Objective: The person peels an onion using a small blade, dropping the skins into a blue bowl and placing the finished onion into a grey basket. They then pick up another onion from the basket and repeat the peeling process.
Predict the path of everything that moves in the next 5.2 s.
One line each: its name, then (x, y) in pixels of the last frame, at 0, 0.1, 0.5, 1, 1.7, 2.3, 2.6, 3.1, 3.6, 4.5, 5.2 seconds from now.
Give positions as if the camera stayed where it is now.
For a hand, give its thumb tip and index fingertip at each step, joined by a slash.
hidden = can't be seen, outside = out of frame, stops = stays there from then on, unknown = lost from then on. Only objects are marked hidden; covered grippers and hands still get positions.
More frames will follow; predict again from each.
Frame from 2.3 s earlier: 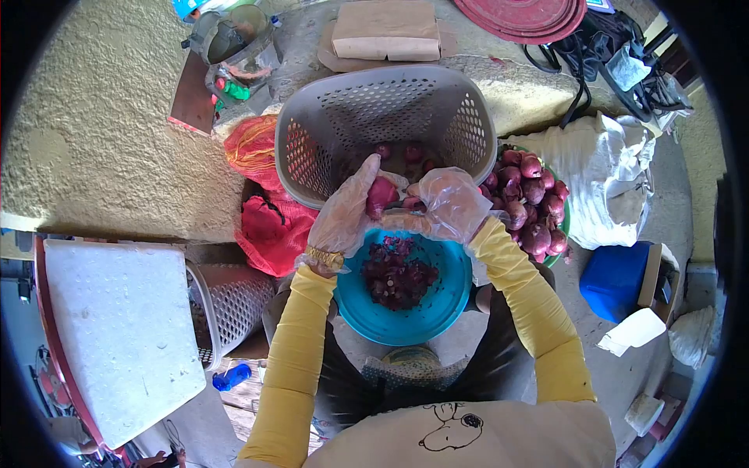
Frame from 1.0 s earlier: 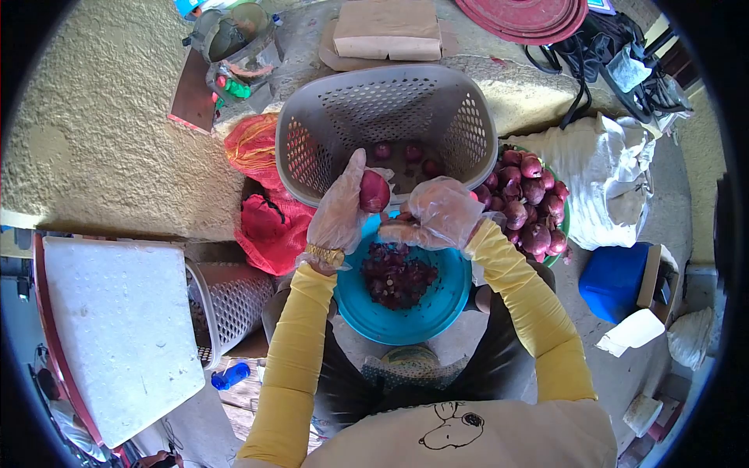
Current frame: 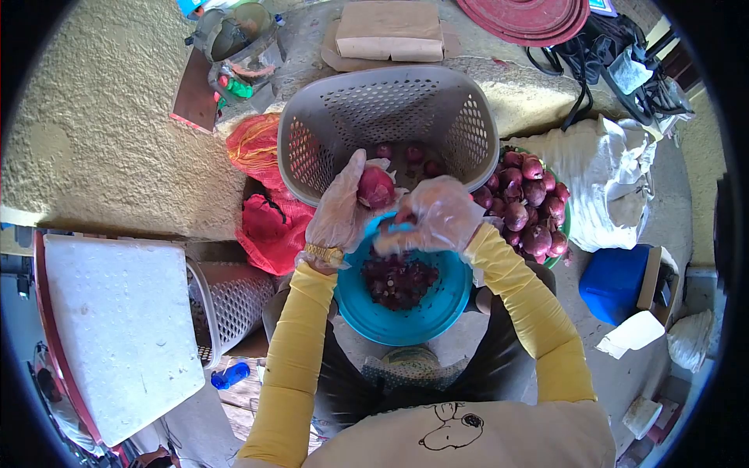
red onion: (376, 187) (377, 188) (379, 191) (381, 190) (373, 188) (358, 175) (351, 172) (333, 177) (338, 182) (333, 170) (351, 174)
small knife with pink handle: (405, 214) (412, 197) (414, 190) (412, 199) (400, 240) (407, 190) (414, 167) (401, 171) (408, 211) (405, 224) (425, 177)
left hand: (353, 157)/(382, 166) (362, 161)/(380, 165) (371, 165)/(390, 172) (385, 206)/(382, 152) (350, 156)/(381, 165) (333, 151)/(354, 150) (325, 154)/(360, 153) (308, 157)/(334, 150) (306, 158)/(342, 154) (300, 154)/(328, 137) (327, 154)/(355, 149)
right hand: (386, 255)/(404, 222) (388, 235)/(411, 202) (394, 220)/(420, 188) (391, 218)/(420, 205) (388, 273)/(408, 244) (384, 203)/(401, 204) (408, 171)/(397, 175) (399, 176)/(389, 191) (387, 240)/(417, 212) (408, 235)/(409, 228) (401, 202)/(424, 187)

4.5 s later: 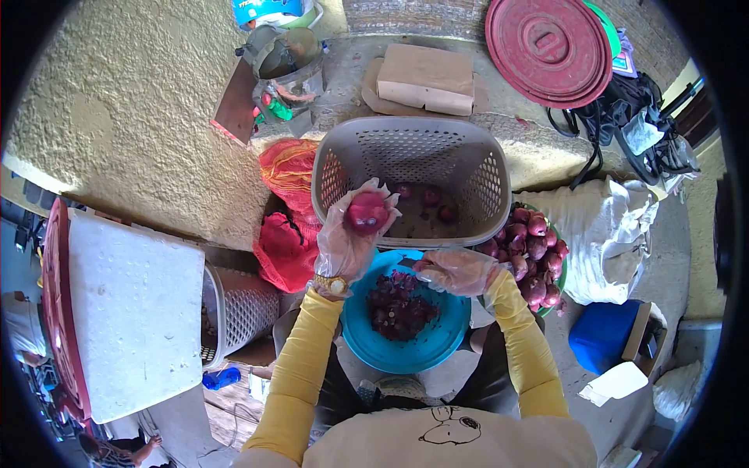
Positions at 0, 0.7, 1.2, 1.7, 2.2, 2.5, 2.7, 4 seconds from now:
red onion: (367, 212) (382, 217) (402, 229) (411, 230) stops
small knife with pink handle: (420, 266) (444, 228) (437, 227) (440, 226) (440, 227) stops
left hand: (341, 193)/(367, 181) (364, 196)/(388, 195) (405, 243)/(399, 198) (409, 237)/(416, 212) (409, 228)/(415, 213) (406, 237)/(416, 212) (408, 240)/(415, 214) (401, 211)/(417, 216)
right hand: (422, 276)/(422, 270) (421, 248)/(442, 237) (409, 261)/(436, 229) (412, 262)/(442, 226) (412, 260)/(440, 228) (414, 260)/(444, 228) (413, 261)/(442, 231) (409, 260)/(438, 231)

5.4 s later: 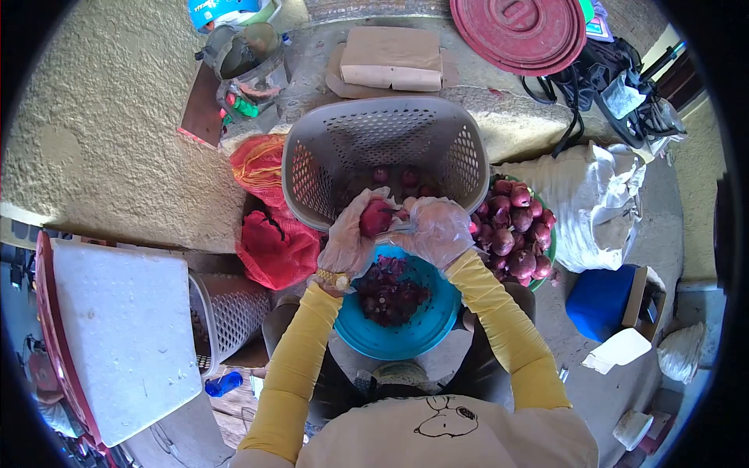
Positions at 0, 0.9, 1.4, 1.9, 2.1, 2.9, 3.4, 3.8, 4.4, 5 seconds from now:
left hand: (360, 195)/(381, 192) (355, 192)/(381, 186) (358, 190)/(381, 189) (353, 192)/(376, 187) (353, 191)/(379, 185) (357, 195)/(379, 194) (356, 196)/(376, 191) (349, 194)/(367, 186) (359, 192)/(378, 186) (347, 193)/(365, 182)

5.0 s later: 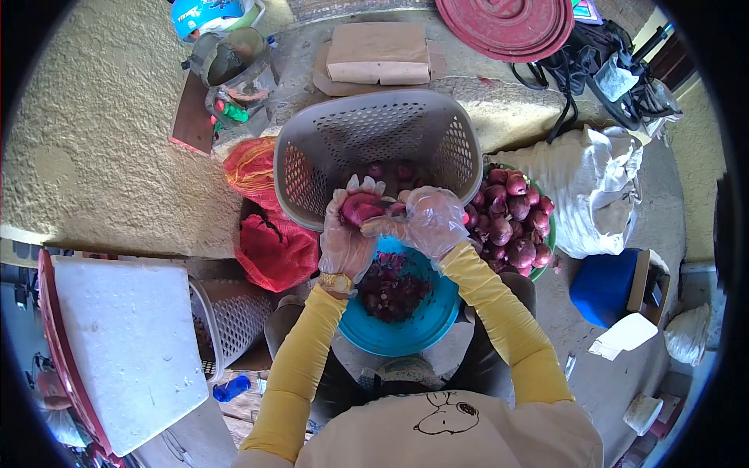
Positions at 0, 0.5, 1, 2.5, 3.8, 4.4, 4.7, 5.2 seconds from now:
left hand: (337, 191)/(354, 179) (356, 192)/(374, 186) (349, 188)/(372, 183) (356, 193)/(371, 192) (358, 196)/(369, 197) (354, 191)/(365, 194) (355, 191)/(364, 197) (351, 189)/(364, 189)
right hand: (370, 235)/(408, 216) (377, 234)/(408, 207) (376, 234)/(403, 203) (378, 242)/(410, 209) (375, 236)/(400, 224) (371, 244)/(396, 214) (372, 242)/(392, 212) (379, 241)/(408, 204)

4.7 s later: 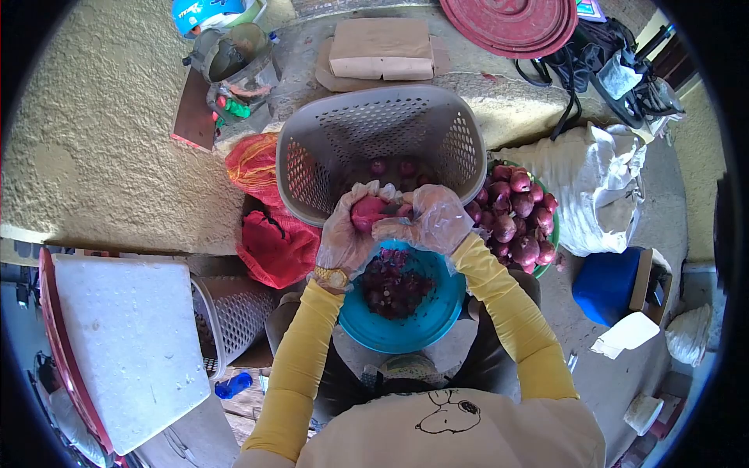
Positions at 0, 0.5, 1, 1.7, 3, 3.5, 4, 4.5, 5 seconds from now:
left hand: (359, 187)/(368, 193) (355, 185)/(368, 185) (347, 184)/(372, 183) (349, 183)/(370, 186) (350, 184)/(377, 192) (352, 186)/(368, 194) (350, 183)/(372, 191) (345, 179)/(368, 189) (353, 182)/(368, 184)
right hand: (376, 239)/(396, 209) (382, 238)/(412, 200) (383, 237)/(414, 204) (384, 236)/(418, 204) (380, 241)/(414, 204) (387, 229)/(412, 207) (381, 241)/(410, 203) (381, 238)/(412, 202) (379, 236)/(412, 209)

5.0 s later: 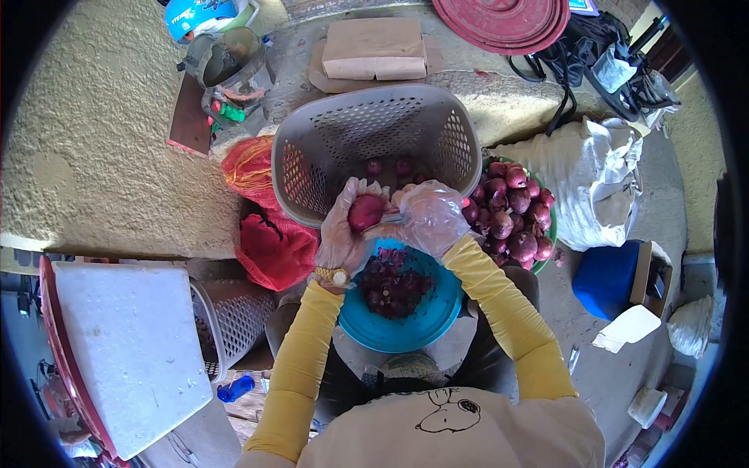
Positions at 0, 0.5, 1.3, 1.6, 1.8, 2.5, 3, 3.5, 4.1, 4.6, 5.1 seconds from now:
red onion: (366, 212) (365, 209) (369, 210) (368, 209) (365, 210) (366, 210) (368, 212) (361, 212) (358, 208) (363, 202) (349, 197)
small knife with pink handle: (393, 211) (396, 209) (398, 210) (400, 215) (398, 219) (398, 210) (399, 213) (392, 232) (394, 211) (395, 205) (387, 248)
left hand: (347, 183)/(362, 185) (343, 183)/(357, 182) (351, 183)/(367, 188) (350, 183)/(365, 189) (347, 183)/(360, 186) (347, 182)/(362, 189) (351, 183)/(365, 191) (341, 183)/(357, 187) (331, 180)/(358, 183) (335, 179)/(369, 182) (321, 177)/(352, 178)
right hand: (375, 236)/(407, 208) (372, 236)/(408, 206) (376, 230)/(409, 215) (375, 235)/(407, 220) (371, 246)/(404, 222) (369, 234)/(398, 209) (373, 227)/(405, 224) (375, 255)/(401, 234) (377, 242)/(389, 206) (380, 228)/(395, 202) (384, 276)/(395, 250)

